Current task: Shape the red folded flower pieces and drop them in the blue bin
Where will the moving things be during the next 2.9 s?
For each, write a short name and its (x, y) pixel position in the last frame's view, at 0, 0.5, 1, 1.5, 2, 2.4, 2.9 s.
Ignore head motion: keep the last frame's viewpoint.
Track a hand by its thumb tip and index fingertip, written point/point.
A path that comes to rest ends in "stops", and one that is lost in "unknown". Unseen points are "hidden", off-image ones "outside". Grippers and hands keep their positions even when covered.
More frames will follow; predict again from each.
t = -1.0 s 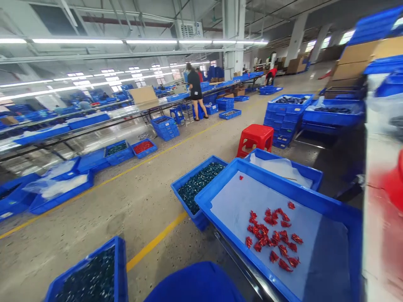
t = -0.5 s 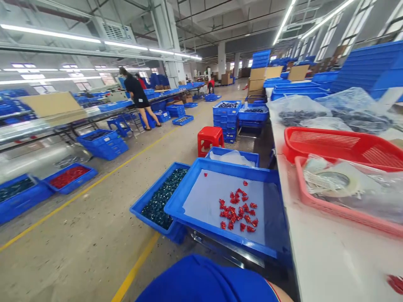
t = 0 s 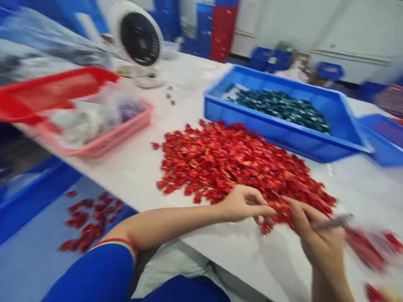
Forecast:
long white wrapped stick tool: (332, 222) (363, 233) (372, 237) (346, 285) (342, 292) (347, 295) (314, 237)
left hand: (289, 217)/(272, 217) (287, 211)/(267, 208) (287, 209)/(268, 210) (275, 212)/(271, 212) (270, 210)/(274, 219) (263, 212)/(272, 223) (273, 209)/(265, 210)
right hand: (297, 207)/(288, 203) (285, 213)/(285, 212) (281, 213)/(283, 213) (280, 212)/(278, 209) (278, 216)/(278, 216) (270, 216)/(280, 212) (274, 222)/(293, 216)

